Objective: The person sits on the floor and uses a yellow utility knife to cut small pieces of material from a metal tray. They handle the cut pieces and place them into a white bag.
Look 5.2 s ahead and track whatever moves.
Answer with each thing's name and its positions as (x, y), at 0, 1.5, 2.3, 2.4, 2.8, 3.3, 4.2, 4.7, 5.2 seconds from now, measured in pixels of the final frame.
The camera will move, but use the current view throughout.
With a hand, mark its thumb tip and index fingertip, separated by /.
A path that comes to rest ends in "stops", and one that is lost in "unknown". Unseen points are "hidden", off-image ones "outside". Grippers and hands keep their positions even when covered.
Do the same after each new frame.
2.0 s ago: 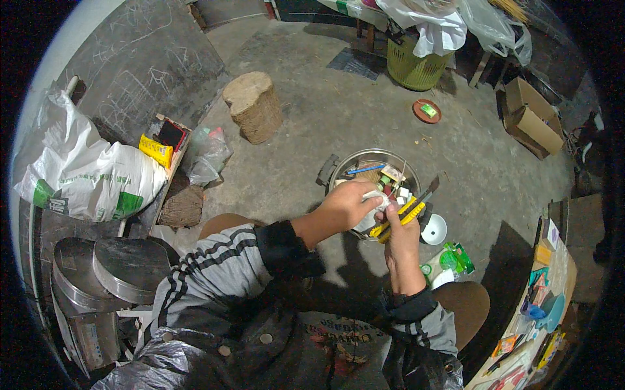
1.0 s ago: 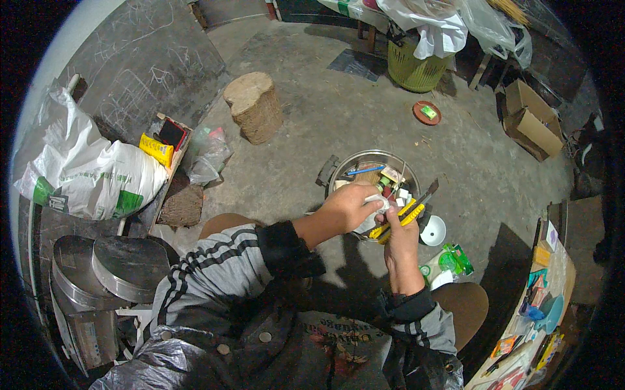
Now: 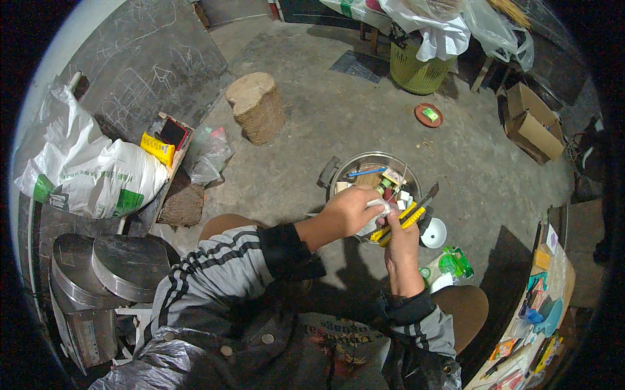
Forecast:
yellow utility knives: (405, 216) (382, 227) (372, 237) (371, 237) (364, 242) (363, 240) (364, 238) (361, 239) (359, 243)
white wipe: (380, 206) (365, 197) (361, 210) (362, 211) (369, 215) (373, 217) (361, 205) (362, 207) (373, 219)
left hand: (383, 210)/(378, 206) (366, 189)/(361, 186) (365, 209)/(363, 203) (365, 210)/(364, 203) (364, 211)/(363, 207) (362, 214)/(363, 211) (364, 200)/(362, 195) (365, 203)/(362, 197) (367, 217)/(364, 213)
right hand: (391, 212)/(390, 212) (380, 216)/(375, 223) (370, 227)/(366, 232) (370, 226)/(366, 231) (362, 231)/(357, 238) (361, 229)/(356, 236) (364, 229)/(357, 237) (361, 228)/(355, 236) (358, 229)/(354, 237)

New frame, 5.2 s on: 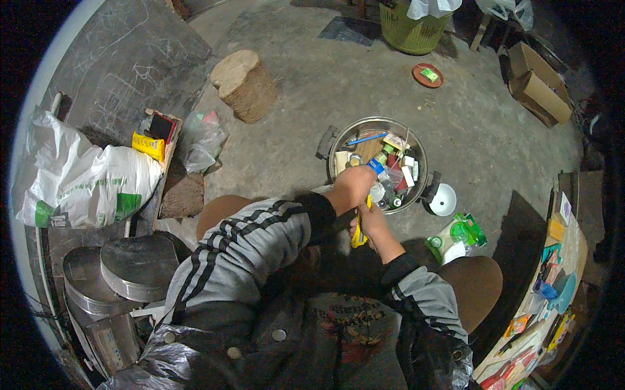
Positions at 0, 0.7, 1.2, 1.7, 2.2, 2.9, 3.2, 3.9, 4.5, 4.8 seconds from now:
yellow utility knives: (363, 215) (362, 218) (360, 215) (360, 219) (367, 211) (361, 215) (359, 217) (356, 219) (355, 228) (361, 213)
white wipe: (376, 189) (375, 189) (370, 185) (375, 191) (363, 175) (365, 177) (371, 188) (370, 191) (335, 185) (370, 176)
left hand: (369, 187)/(366, 183) (370, 184)/(368, 181) (367, 179)/(366, 175) (371, 190)/(371, 187) (366, 171)/(362, 164) (368, 175)/(364, 169) (370, 181)/(367, 178) (372, 178)/(369, 177) (381, 196)/(376, 194) (373, 176)/(371, 172)

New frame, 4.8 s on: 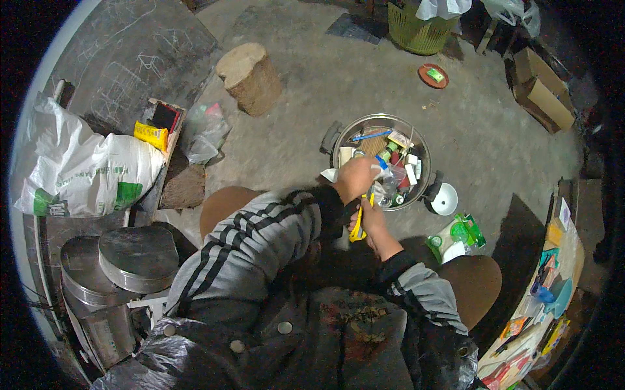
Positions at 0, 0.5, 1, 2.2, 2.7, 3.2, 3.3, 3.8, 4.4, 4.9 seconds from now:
yellow utility knives: (363, 209) (374, 204) (386, 195) (393, 195) (394, 194) (394, 194) (394, 194) (393, 194) (391, 194) (372, 207)
white wipe: (374, 173) (363, 165) (371, 174) (356, 175) (371, 173) stops
left hand: (377, 172)/(375, 168) (368, 160)/(364, 155) (373, 173)/(372, 167) (357, 165)/(351, 164) (372, 175)/(365, 167) (368, 177)/(365, 169) (368, 177)/(366, 169) (370, 178)/(370, 168) (369, 175)/(368, 167) (368, 172)/(367, 165)
right hand: (365, 198)/(358, 207) (376, 193)/(369, 201) (374, 196)/(378, 192) (380, 197)/(383, 195) (381, 196)/(382, 195) (382, 193)/(386, 192) (382, 192)/(386, 192) (379, 193)/(384, 192) (380, 191)/(385, 192) (370, 202)/(368, 204)

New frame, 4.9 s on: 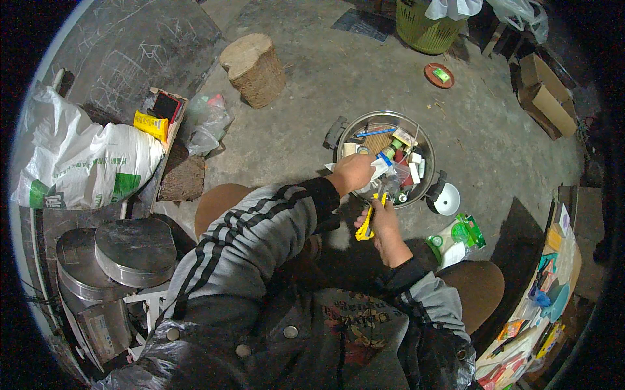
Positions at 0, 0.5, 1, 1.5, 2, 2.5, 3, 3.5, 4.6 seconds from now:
yellow utility knives: (376, 205) (369, 207) (366, 213) (366, 211) (364, 214) (366, 214) (364, 218) (363, 208) (362, 210)
white wipe: (379, 169) (382, 171) (340, 174) (386, 178) (340, 178) (345, 172) (350, 173) (381, 167) (387, 173)
left hand: (373, 169)/(372, 162) (376, 172)/(374, 165) (377, 186)/(376, 182) (380, 183)/(379, 179) (376, 189)/(379, 185) (381, 188)/(382, 184) (380, 197)/(388, 187) (375, 164)/(373, 157) (381, 177)/(376, 173)
right hand: (374, 199)/(372, 201) (369, 200)/(364, 203) (370, 196)/(361, 203) (368, 195)/(360, 201) (368, 196)/(361, 202) (369, 194)/(363, 201) (368, 199)/(362, 203) stops

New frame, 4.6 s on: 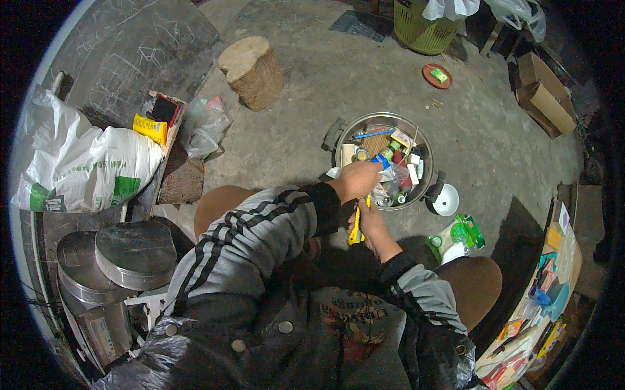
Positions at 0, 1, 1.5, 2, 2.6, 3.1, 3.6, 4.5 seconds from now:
yellow utility knives: (361, 212) (360, 216) (365, 210) (394, 196) (396, 195) (391, 195) stops
white wipe: (386, 175) (344, 175) (388, 175) (371, 157) (369, 158) (358, 157) (365, 159) (369, 162)
left hand: (379, 178)/(375, 174) (384, 186)/(381, 182) (383, 177)/(380, 173) (367, 154)/(361, 153) (363, 156)/(359, 155) (353, 152)/(349, 148) (361, 155)/(354, 153) (366, 159)/(360, 155)
right hand: (362, 199)/(356, 206) (363, 199)/(357, 207) (366, 198)/(362, 202) (382, 192)/(391, 189) (384, 194)/(388, 195) (379, 195)/(381, 192) (381, 192)/(388, 192) (375, 202)/(389, 191)

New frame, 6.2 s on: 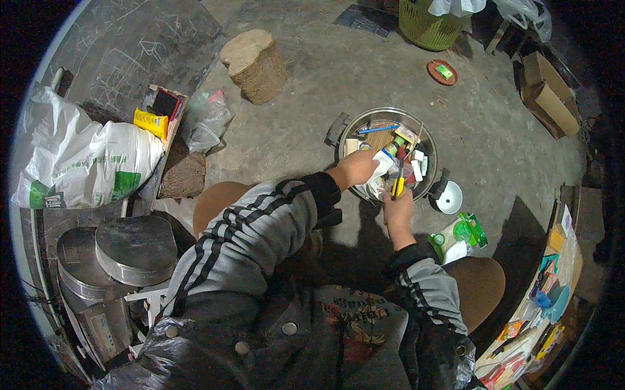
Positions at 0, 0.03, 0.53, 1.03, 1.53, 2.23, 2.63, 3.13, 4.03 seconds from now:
yellow utility knives: (396, 189) (397, 189) (395, 190) (404, 188) (404, 186) (401, 186) (406, 184) (384, 208) (384, 205)
white wipe: (382, 164) (382, 164) (381, 163) (371, 162) (356, 161) (355, 163) (352, 164) (380, 186) hidden
left hand: (378, 163)/(371, 158) (378, 163)/(371, 158) (377, 162)/(371, 157) (366, 161)/(364, 145) (371, 167)/(380, 160) (368, 182)/(367, 181) (370, 179)/(369, 177) (374, 179)/(374, 178) (380, 181)/(378, 182)
right hand: (386, 192)/(396, 188) (385, 192)/(396, 188) (387, 193)/(396, 189) (392, 188)/(398, 189) (394, 185)/(399, 189) (390, 187)/(396, 187) (394, 183)/(403, 180) (381, 202)/(381, 203) (379, 200)/(387, 196)

